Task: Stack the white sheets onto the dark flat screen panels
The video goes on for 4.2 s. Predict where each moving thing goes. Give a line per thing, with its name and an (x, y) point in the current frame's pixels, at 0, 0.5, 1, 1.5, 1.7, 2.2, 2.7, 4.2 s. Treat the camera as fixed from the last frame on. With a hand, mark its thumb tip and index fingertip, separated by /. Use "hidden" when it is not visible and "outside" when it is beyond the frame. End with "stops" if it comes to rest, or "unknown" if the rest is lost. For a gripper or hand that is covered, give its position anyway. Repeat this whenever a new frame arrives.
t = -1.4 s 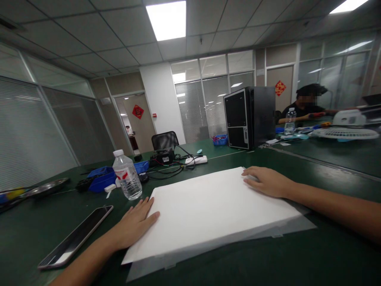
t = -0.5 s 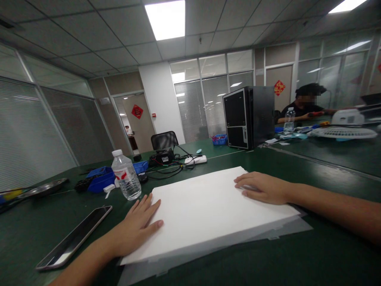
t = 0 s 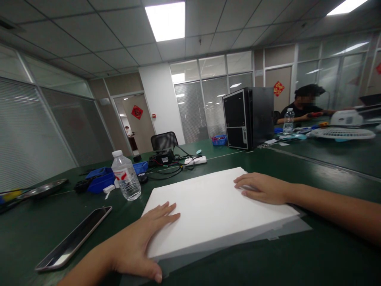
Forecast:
left hand: (159, 285)/(178, 215) outside/(183, 220) (163, 281)/(181, 221) (159, 283)/(180, 223) (159, 283)/(180, 224) (160, 276)/(179, 223) (158, 277)/(179, 222) unknown
right hand: (244, 194)/(235, 189) (247, 210)/(231, 197) (260, 253)/(222, 215) (264, 252)/(227, 220) (267, 251)/(227, 212) (280, 249)/(230, 205) (285, 236)/(237, 206) (264, 203)/(244, 191)

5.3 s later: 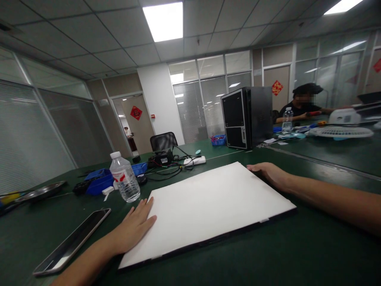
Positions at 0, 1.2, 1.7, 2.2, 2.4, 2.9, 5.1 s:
opaque white sheet: (204, 204) (205, 195) (202, 185) (202, 183) (201, 184) (207, 196) hidden
dark flat screen panel: (217, 238) (218, 221) (211, 198) (208, 194) (207, 195) (219, 223) hidden
left hand: (157, 216)/(154, 198) (150, 211)/(153, 199) (143, 211)/(153, 197) (147, 215)/(157, 200) (146, 213)/(156, 202) (153, 223)/(164, 211) (161, 209)/(164, 207)

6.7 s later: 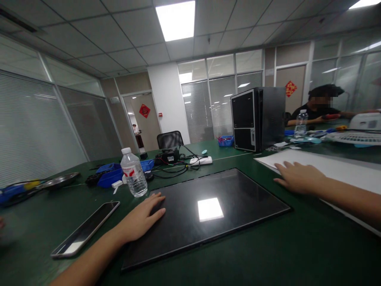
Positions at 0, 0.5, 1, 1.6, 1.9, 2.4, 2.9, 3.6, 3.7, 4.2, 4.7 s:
dark flat screen panel: (204, 210) (204, 208) (201, 209) (203, 211) (205, 211) (207, 213) (198, 232) stops
translucent white sheet: hidden hidden (267, 169) (253, 184) (252, 186) (249, 189) (242, 190) (234, 194) (230, 194) (223, 197) (222, 197)
left hand: (165, 209)/(164, 197) (164, 208)/(165, 196) (161, 207)/(164, 196) (155, 201)/(153, 196) (156, 203)/(156, 194) (160, 206)/(160, 196) stops

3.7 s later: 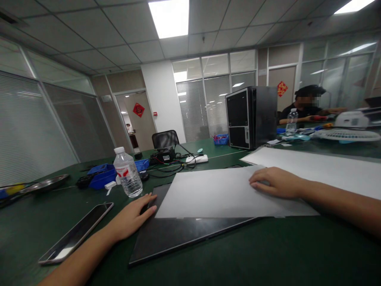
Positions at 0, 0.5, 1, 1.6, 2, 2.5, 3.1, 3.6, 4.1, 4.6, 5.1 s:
translucent white sheet: (225, 191) (218, 195) (218, 195) (215, 195) (214, 194) (214, 194) (213, 195) (213, 194) (217, 196) (211, 206) (206, 206)
left hand: (156, 206)/(156, 196) (156, 207)/(156, 195) (156, 207)/(156, 195) (154, 203)/(156, 195) (153, 202)/(156, 196) (155, 205)/(156, 196) (155, 202)/(155, 197) (163, 207)/(166, 209) (165, 214)/(168, 219) (165, 216)/(168, 220) (169, 237)/(179, 212)
right hand: (254, 186)/(250, 187) (251, 190)/(246, 188) (254, 181)/(253, 180) (252, 183)/(250, 182) (251, 183)/(250, 180) (250, 185)/(247, 178) (250, 191)/(245, 176) (250, 188)/(247, 175) (251, 185)/(247, 173) (252, 178)/(251, 174) (252, 184)/(249, 181)

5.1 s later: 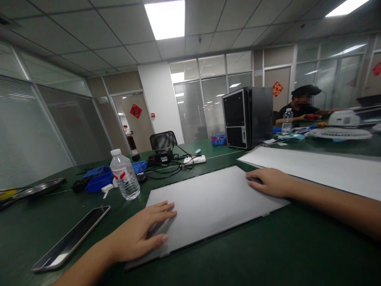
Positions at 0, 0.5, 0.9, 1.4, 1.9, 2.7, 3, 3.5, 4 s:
left hand: (166, 239)/(177, 214) (160, 209)/(161, 199) (158, 208)/(159, 200) stops
right hand: (248, 184)/(246, 181) (249, 181)/(249, 177) (251, 181)/(249, 179) (250, 179)/(248, 178) (262, 174)/(265, 170) (259, 175)/(261, 170) stops

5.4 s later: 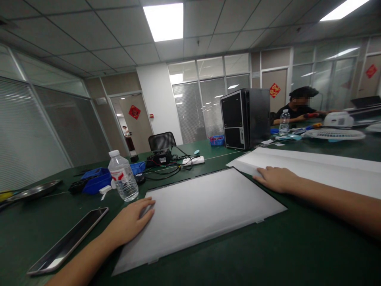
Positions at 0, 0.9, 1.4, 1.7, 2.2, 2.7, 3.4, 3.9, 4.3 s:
translucent white sheet: (304, 171) (305, 171) (303, 170) (302, 169) (242, 173) (237, 184) (238, 184) (238, 184) (233, 186)
right hand: (254, 176)/(259, 172) (262, 173)/(255, 168) (262, 175)/(264, 176) (261, 175)/(263, 176) (248, 181)/(241, 179) (246, 184)/(243, 184) (248, 183)/(247, 185) (247, 184)/(247, 185) (245, 190)/(242, 191)

